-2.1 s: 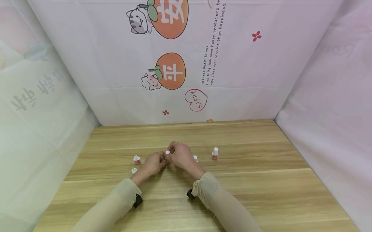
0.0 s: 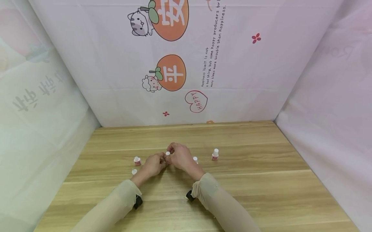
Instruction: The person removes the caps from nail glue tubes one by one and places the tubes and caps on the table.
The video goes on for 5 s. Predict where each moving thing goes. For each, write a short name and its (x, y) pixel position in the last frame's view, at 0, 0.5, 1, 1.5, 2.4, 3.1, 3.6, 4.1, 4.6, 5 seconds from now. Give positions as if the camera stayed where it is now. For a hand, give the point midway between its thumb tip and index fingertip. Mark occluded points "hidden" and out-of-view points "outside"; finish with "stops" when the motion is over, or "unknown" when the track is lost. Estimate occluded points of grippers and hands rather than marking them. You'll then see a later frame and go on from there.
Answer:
white glue cap with brush: (168, 154) (168, 154) (168, 153) (168, 153) (168, 154) (168, 153) (168, 153) (168, 151) (169, 149) (171, 146)
right hand: (171, 154) (171, 154) (171, 154) (171, 154) (171, 154) (171, 154) (171, 153) (171, 151) (172, 148) (172, 146)

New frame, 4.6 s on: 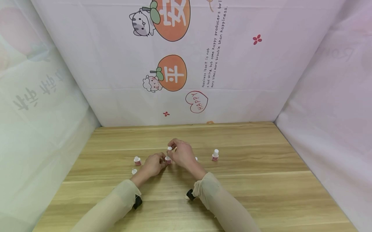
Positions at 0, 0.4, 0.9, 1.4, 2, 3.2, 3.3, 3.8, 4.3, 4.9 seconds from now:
small nail glue tube with pink label: (168, 161) (166, 160) (163, 160) stops
white glue cap with brush: (169, 149) (171, 147) (172, 147) (171, 150) (171, 156) (168, 162) (168, 162) (167, 164) (164, 166) (160, 169)
left hand: (170, 162) (169, 162) (167, 162) (164, 162) (163, 161) (157, 154) (157, 153) (154, 150) (150, 146) (147, 143)
right hand: (172, 149) (172, 146) (173, 148) (172, 151) (173, 156) (169, 162) (169, 162) (167, 164) (165, 167) (164, 170)

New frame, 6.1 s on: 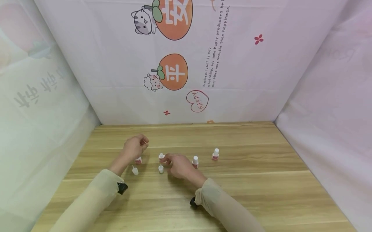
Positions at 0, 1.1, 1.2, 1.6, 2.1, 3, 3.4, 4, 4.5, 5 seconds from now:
left hand: (151, 144) (157, 146) (158, 146) (161, 147) (165, 148) (172, 150) (175, 151) (181, 153) (188, 158) (191, 160)
right hand: (169, 165) (176, 165) (177, 165) (180, 165) (184, 165) (192, 165) (195, 164) (200, 161) stops

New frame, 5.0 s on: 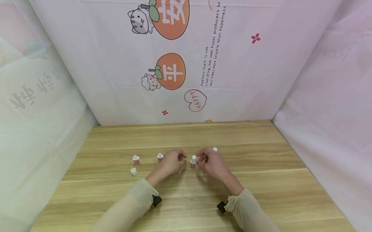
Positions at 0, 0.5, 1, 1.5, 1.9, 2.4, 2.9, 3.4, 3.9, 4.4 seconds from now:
left hand: (190, 160) (190, 161) (192, 163) (193, 164) stops

